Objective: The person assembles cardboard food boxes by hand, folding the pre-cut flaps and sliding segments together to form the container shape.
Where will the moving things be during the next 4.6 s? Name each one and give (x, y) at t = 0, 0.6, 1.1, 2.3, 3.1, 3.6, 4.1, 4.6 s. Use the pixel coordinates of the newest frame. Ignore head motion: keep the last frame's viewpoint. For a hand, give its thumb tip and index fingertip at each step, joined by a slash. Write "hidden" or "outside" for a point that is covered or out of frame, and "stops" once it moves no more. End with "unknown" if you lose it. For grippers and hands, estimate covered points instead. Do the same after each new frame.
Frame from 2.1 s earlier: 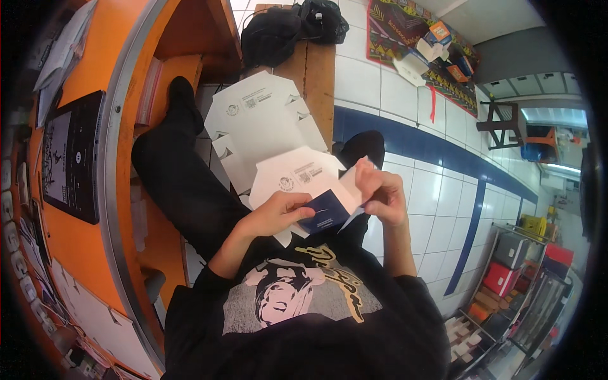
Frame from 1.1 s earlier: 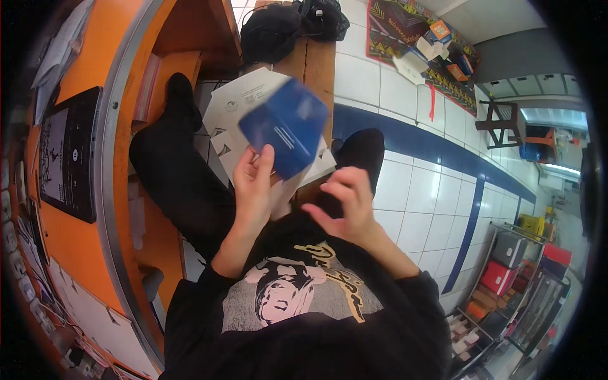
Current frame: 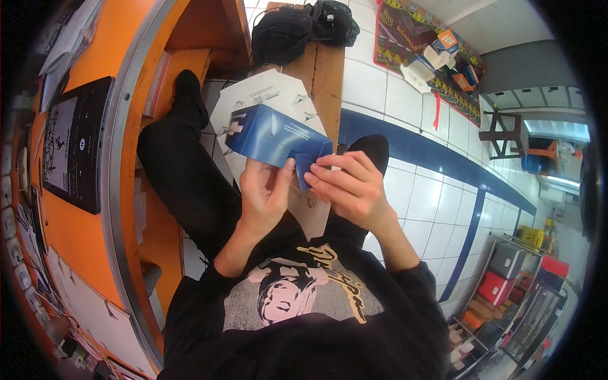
blue and white cardboard food box: (280, 144) (278, 141) (295, 144) (399, 29) stops
blue and white cardboard food box: (269, 95) (269, 95) (269, 95) (269, 95) (269, 95) (262, 129) (246, 131) (232, 140)
left hand: (290, 163)/(284, 144) (325, 190)/(320, 166) (342, 193)/(348, 173) (267, 134)/(267, 125) (297, 141)/(297, 139) (296, 141)/(296, 139) (258, 135)/(259, 134) (242, 133)/(249, 126)
right hand: (320, 187)/(316, 174) (321, 177)/(330, 138) (350, 185)/(351, 142) (305, 153)/(332, 134) (322, 140)/(328, 130) (319, 138)/(328, 126) (300, 196)/(300, 168) (282, 206)/(274, 173)

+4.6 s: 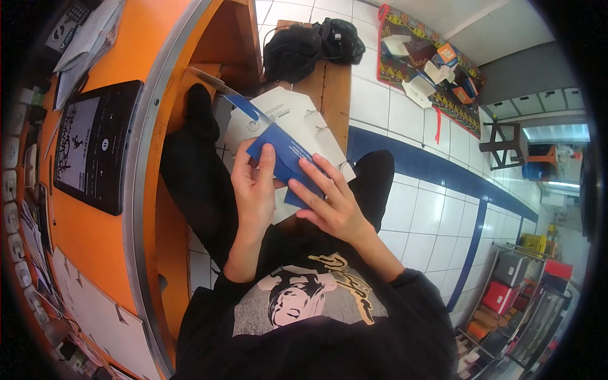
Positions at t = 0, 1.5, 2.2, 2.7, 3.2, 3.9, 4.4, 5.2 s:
blue and white cardboard food box: (273, 147) (338, 202) (361, 181) (366, 198) (363, 171) (314, 148) (331, 133) (357, 134)
left hand: (266, 145)/(270, 139) (313, 233)/(311, 208) (340, 233)/(339, 222) (337, 234)/(334, 242) (316, 181)/(316, 177) (308, 176)/(303, 155) (326, 192)/(331, 175) (333, 191)/(317, 153)
right hand: (300, 215)/(294, 183) (321, 261)/(317, 218) (383, 153)/(390, 138) (355, 208)/(356, 197) (355, 197)/(362, 176) (334, 198)/(329, 176) (337, 184)/(358, 144) (374, 174)/(377, 145)

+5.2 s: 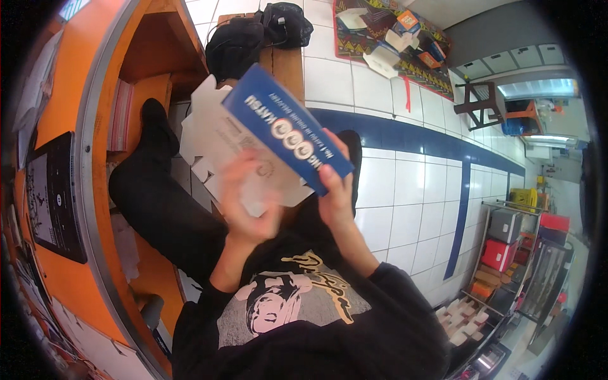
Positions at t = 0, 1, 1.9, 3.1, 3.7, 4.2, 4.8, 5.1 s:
blue and white cardboard food box: (274, 138) (340, 22) stops
blue and white cardboard food box: (204, 166) (204, 166) (195, 174) (252, 221) (253, 223) (272, 173) (278, 216) (275, 217)
left hand: (282, 193)/(255, 157) (214, 159)/(210, 149) (194, 161)/(195, 150) (275, 252)/(282, 234) (278, 244)/(277, 219) (281, 260)/(276, 217) (297, 228)/(298, 227) (298, 230)/(300, 221)
right hand: (323, 167)/(327, 131) (277, 154)/(303, 122) (273, 232)/(259, 208) (280, 217)/(269, 189) (279, 262)/(266, 226) (377, 129)/(356, 119) (330, 224)/(334, 208) (307, 213)/(305, 201)

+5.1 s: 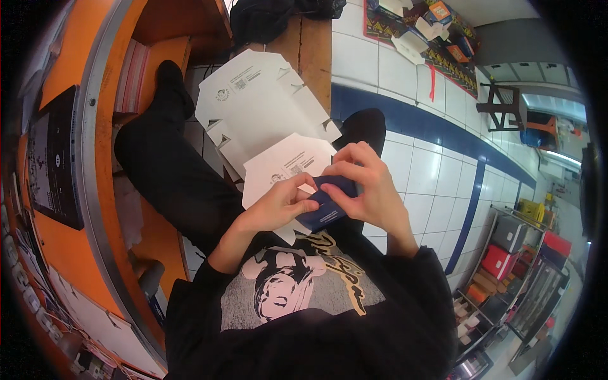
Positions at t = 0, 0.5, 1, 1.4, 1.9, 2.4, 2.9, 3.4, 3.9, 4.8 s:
blue and white cardboard food box: (304, 188) (294, 134) (252, 123) (254, 129) (254, 121) (291, 144) (425, 12) (431, 26) stops
blue and white cardboard food box: (261, 112) (261, 112) (261, 112) (261, 112) (261, 112) (261, 112) (261, 112) (261, 112) (235, 109) (226, 134)
left hand: (317, 205)/(319, 195) (278, 144)/(282, 138) (264, 137)/(248, 114) (277, 153)/(269, 126) (294, 150)/(291, 137) (230, 136)/(220, 98) (249, 120)/(231, 99) (255, 126)/(255, 118) (265, 131)/(261, 125) (223, 137)/(226, 125)
right hand: (330, 188)/(330, 174) (317, 177)/(329, 156) (295, 164)/(287, 144) (292, 161)/(296, 130) (307, 152)/(304, 128) (330, 164)/(339, 120) (474, 44)/(478, 60) (299, 128)/(322, 101) (286, 159)/(283, 147) (288, 199)/(268, 176)

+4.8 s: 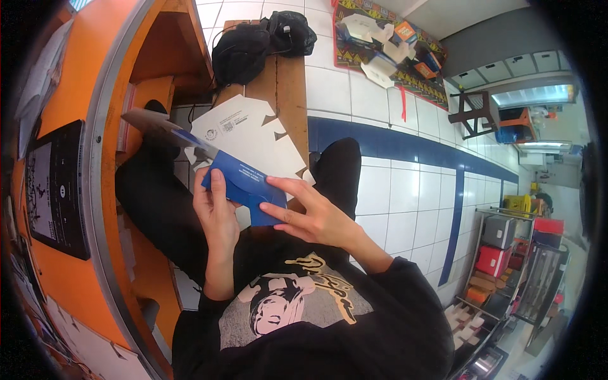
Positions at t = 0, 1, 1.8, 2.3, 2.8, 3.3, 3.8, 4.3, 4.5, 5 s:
blue and white cardboard food box: (228, 171) (295, 200) (296, 212) (306, 170) (323, 210) (312, 213) (310, 214) (264, 150) (245, 147) (237, 170)
left hand: (219, 174)/(221, 164) (273, 261)/(266, 253) (233, 200)/(245, 184) (284, 227)/(288, 223) (281, 235)/(280, 233) (288, 238)/(285, 244) (287, 235)/(290, 225) (238, 177)/(236, 166) (235, 180)/(230, 165) (263, 190)/(260, 174)
right hand: (280, 229)/(262, 208) (285, 243)/(279, 222) (272, 251)/(274, 218) (357, 143)/(349, 137) (338, 232)/(330, 222) (299, 233)/(304, 225) (300, 227)/(301, 215) (277, 215)/(288, 197) (280, 206)/(274, 185) (284, 197)/(282, 178)

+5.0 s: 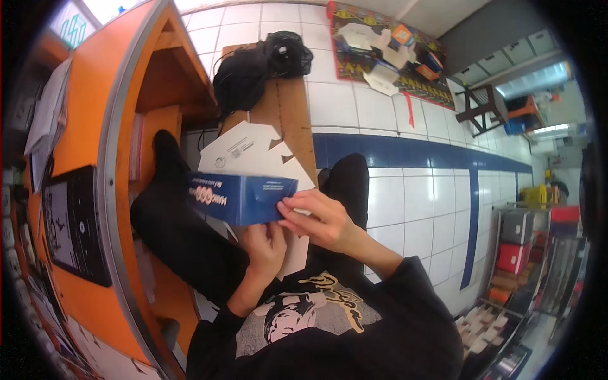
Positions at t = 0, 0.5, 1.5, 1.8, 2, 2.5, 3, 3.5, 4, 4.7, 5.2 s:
blue and white cardboard food box: (242, 201) (259, 183) (337, 118) (401, 58) stops
blue and white cardboard food box: (252, 157) (252, 157) (252, 157) (252, 157) (252, 157) (257, 185) (270, 161) (258, 156) (259, 180) (255, 180) (229, 181)
left hand: (269, 216)/(266, 201) (290, 213)/(287, 201) (272, 195)/(234, 172) (248, 194)/(236, 180) (257, 195)/(252, 186) (224, 198)/(208, 215) (218, 192)/(212, 189) (251, 183)/(240, 183) (260, 199)/(264, 199) (266, 196)/(269, 195) (258, 184)/(268, 177)
right hand: (289, 223)/(284, 207) (307, 211)/(294, 188) (386, 102)/(371, 102) (372, 104)/(380, 97) (292, 178)/(314, 156) (290, 181)/(308, 167) (307, 170)/(315, 158) (300, 148)/(305, 142) (284, 179)/(294, 159) (299, 159)/(299, 152) (284, 184)/(282, 175)

